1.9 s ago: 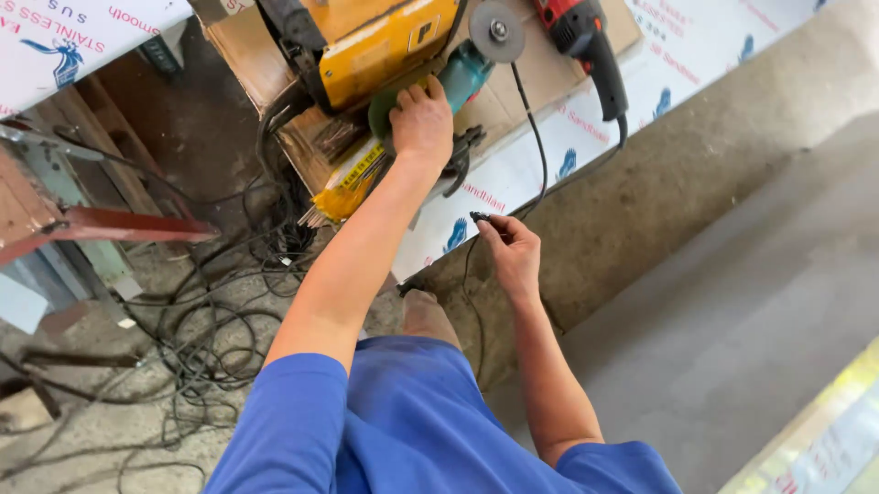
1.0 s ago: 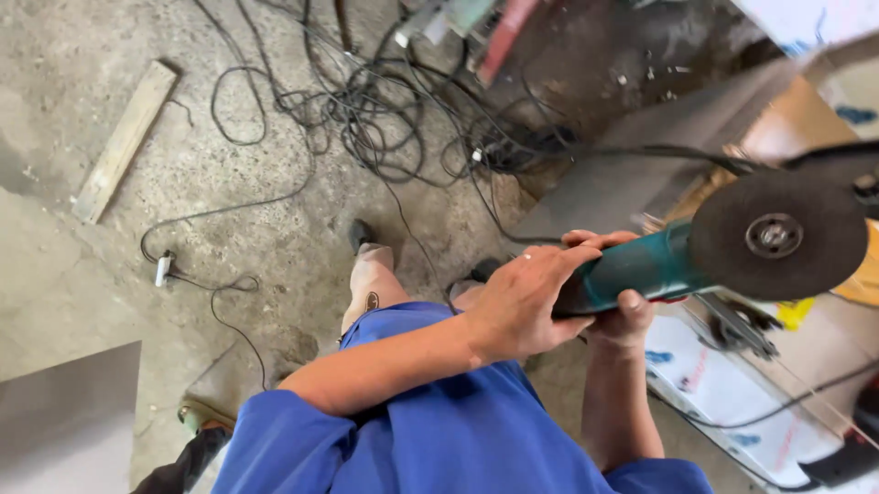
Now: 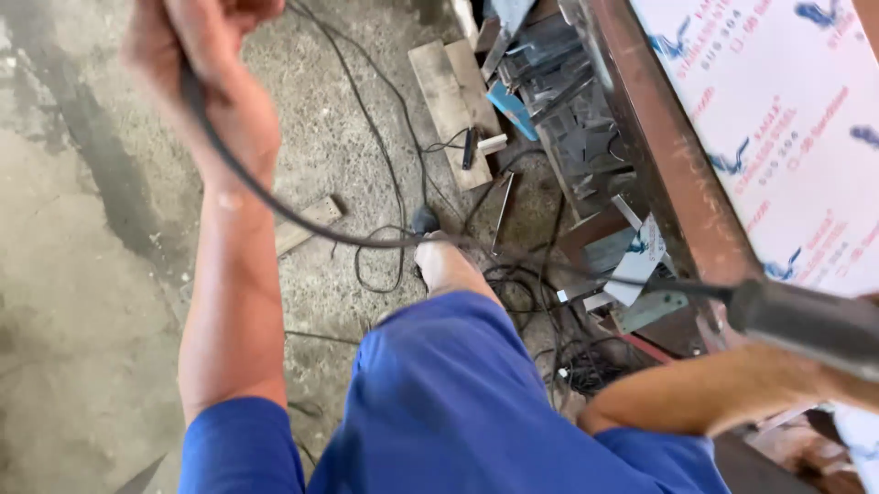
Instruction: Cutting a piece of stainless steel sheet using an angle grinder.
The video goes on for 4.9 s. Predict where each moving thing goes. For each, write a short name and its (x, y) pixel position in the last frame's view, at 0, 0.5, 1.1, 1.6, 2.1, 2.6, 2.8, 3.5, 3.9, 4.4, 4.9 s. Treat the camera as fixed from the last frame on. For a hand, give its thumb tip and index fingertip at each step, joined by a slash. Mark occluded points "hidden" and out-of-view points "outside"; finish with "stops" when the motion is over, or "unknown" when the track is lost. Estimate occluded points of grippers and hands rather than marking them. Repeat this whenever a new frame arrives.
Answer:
teal angle grinder with black cord: (789, 295) outside outside outside outside outside outside outside outside outside outside
left hand: (191, 10)/outside outside outside outside outside outside outside outside outside outside outside

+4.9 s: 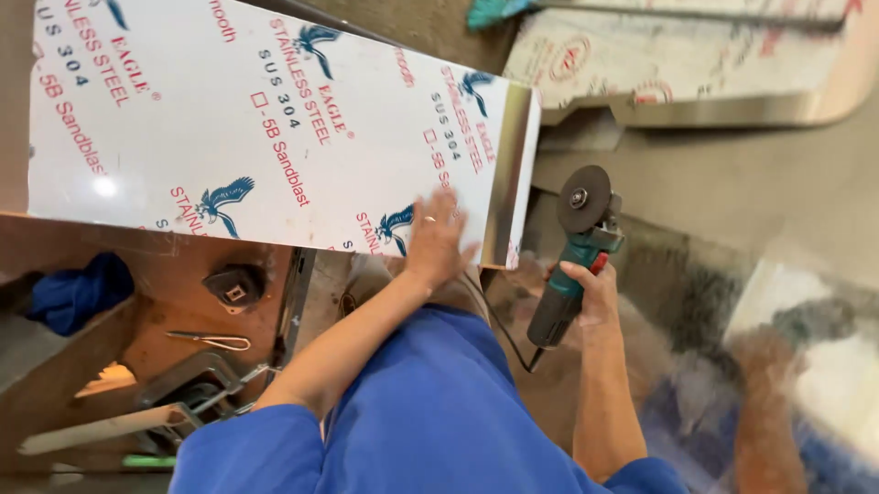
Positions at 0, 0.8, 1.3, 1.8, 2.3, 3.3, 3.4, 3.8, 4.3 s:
teal angle grinder with black cord: (577, 257) (562, 336) (566, 321) (553, 330) (543, 325) (540, 323) (539, 323) (540, 323) (543, 315)
left hand: (482, 254)/(470, 220) (517, 416)/(513, 379) (458, 264)/(457, 205) (433, 247)/(427, 144) stops
right hand: (567, 266)/(566, 256) (581, 353)/(554, 336) (537, 344)/(564, 325) (530, 360)/(563, 339) (523, 351)/(549, 344) (520, 350)/(544, 341) (520, 350)/(544, 342) (521, 350)/(545, 342) (522, 344)/(549, 334)

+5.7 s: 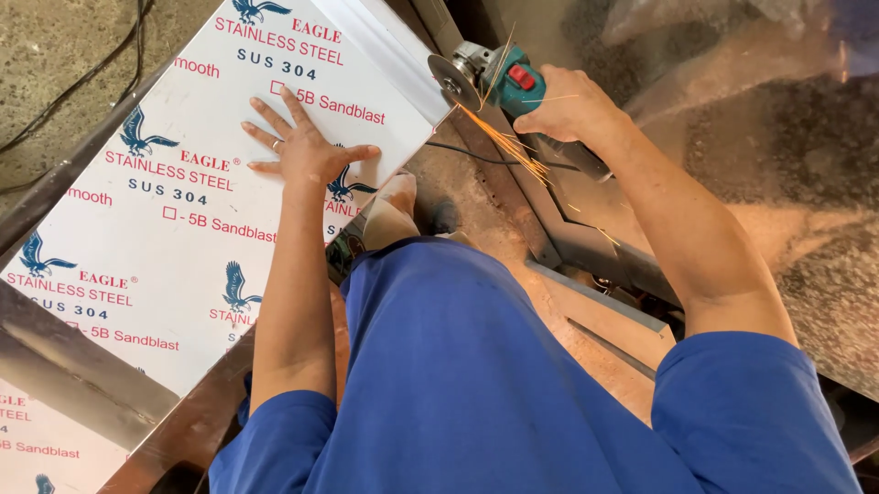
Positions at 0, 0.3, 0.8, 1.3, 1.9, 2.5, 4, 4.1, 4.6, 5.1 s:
teal angle grinder with black cord: (512, 82) (508, 79) (503, 75) (499, 68) (493, 63) (485, 55) (468, 35) (466, 33) (459, 27) (452, 18)
right hand: (523, 130)/(546, 97) (518, 128)/(537, 92) (511, 122)/(537, 88) (507, 117)/(531, 84) (504, 110)/(528, 83) (496, 105)/(517, 78) (478, 85)/(504, 53) (476, 83)/(502, 53) (471, 76)/(496, 46) (463, 67)/(488, 37)

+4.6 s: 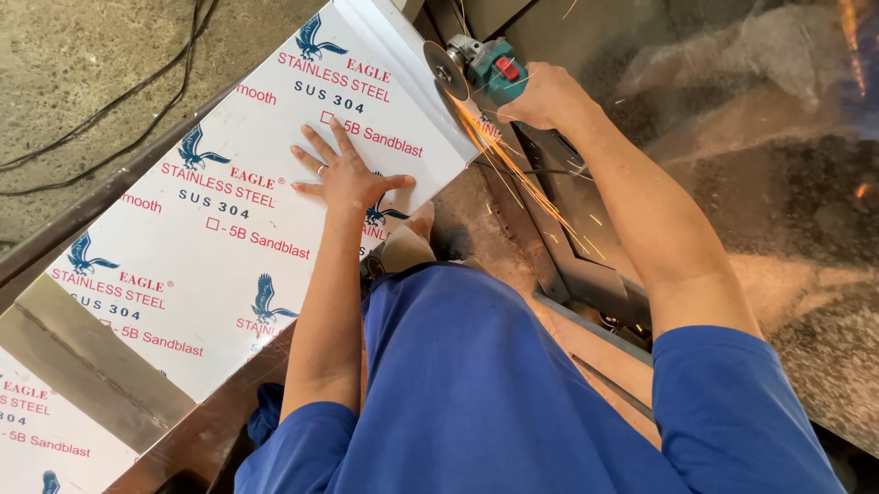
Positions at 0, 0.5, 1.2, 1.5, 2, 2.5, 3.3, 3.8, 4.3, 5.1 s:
teal angle grinder with black cord: (499, 74) (493, 66) (487, 57) (484, 54) (478, 48) (470, 41) (463, 30) (456, 23) (450, 15) (441, 2)
right hand: (506, 118)/(531, 93) (499, 110)/(523, 84) (492, 102)/(517, 77) (489, 98)/(514, 72) (485, 94)/(509, 68) (479, 88)/(501, 61) (472, 74)/(495, 50) (464, 69)/(487, 48) (458, 60)/(479, 40) (447, 49)/(470, 29)

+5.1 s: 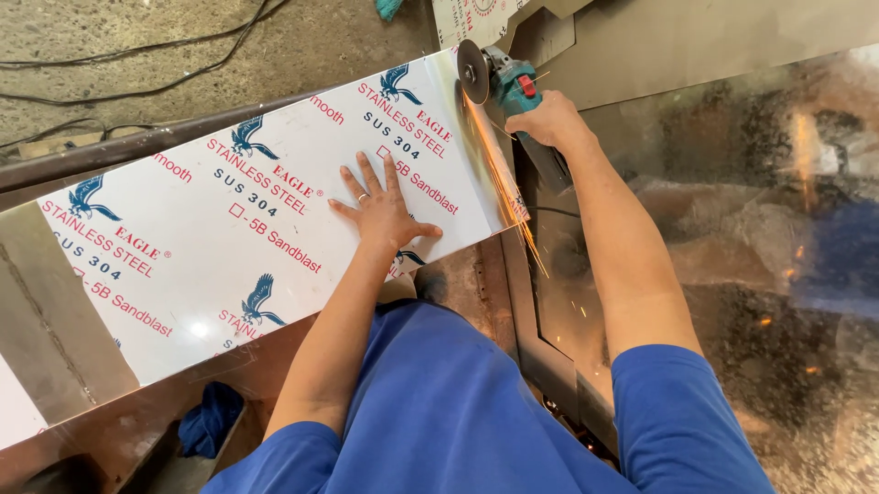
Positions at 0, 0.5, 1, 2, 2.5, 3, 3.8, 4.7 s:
teal angle grinder with black cord: (518, 91) (515, 82) (511, 70) (506, 58) (522, 108) (546, 170) (571, 232) (572, 232)
right hand: (511, 129)/(532, 119) (508, 120)/(528, 112) (504, 110)/(524, 104) (499, 97)/(520, 90) (516, 145)/(536, 135) (540, 208)/(561, 195) (565, 270)/(584, 247) (565, 270)/(586, 250)

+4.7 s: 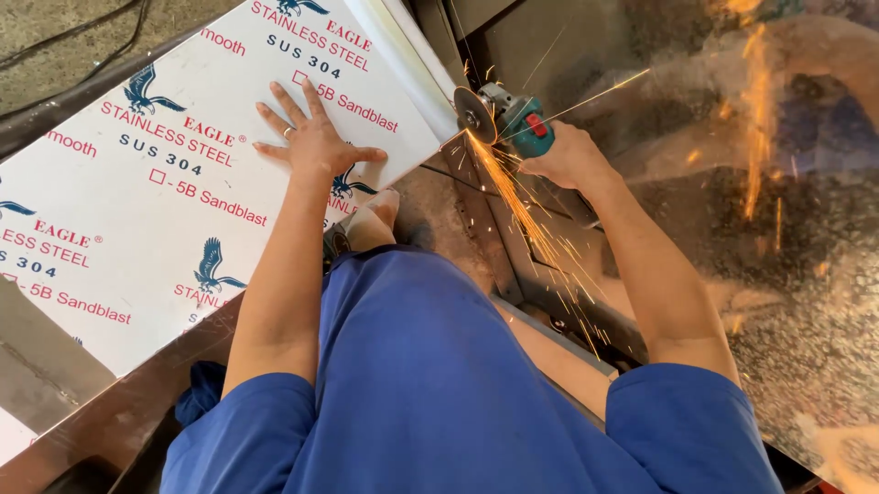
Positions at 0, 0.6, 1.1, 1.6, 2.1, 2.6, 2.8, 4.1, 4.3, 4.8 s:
teal angle grinder with black cord: (525, 128) (514, 110) (521, 123) (518, 121) (505, 104) (513, 116) (514, 116) (507, 106) (499, 93) (506, 101)
left hand: (385, 165)/(299, 81) (385, 163)/(301, 81) (385, 165)/(299, 83) (385, 165)/(301, 82) (385, 164)/(300, 80) (387, 163)/(302, 82) (388, 162)/(302, 81) (370, 155)/(291, 75) stops
right hand: (525, 170)/(545, 145) (514, 153)/(533, 129) (521, 166)/(541, 140) (520, 162)/(541, 136) (507, 146)/(526, 125) (515, 160)/(537, 134) (515, 160)/(535, 137) (507, 148)/(528, 124) (500, 137)/(521, 115) (507, 144)/(528, 122)

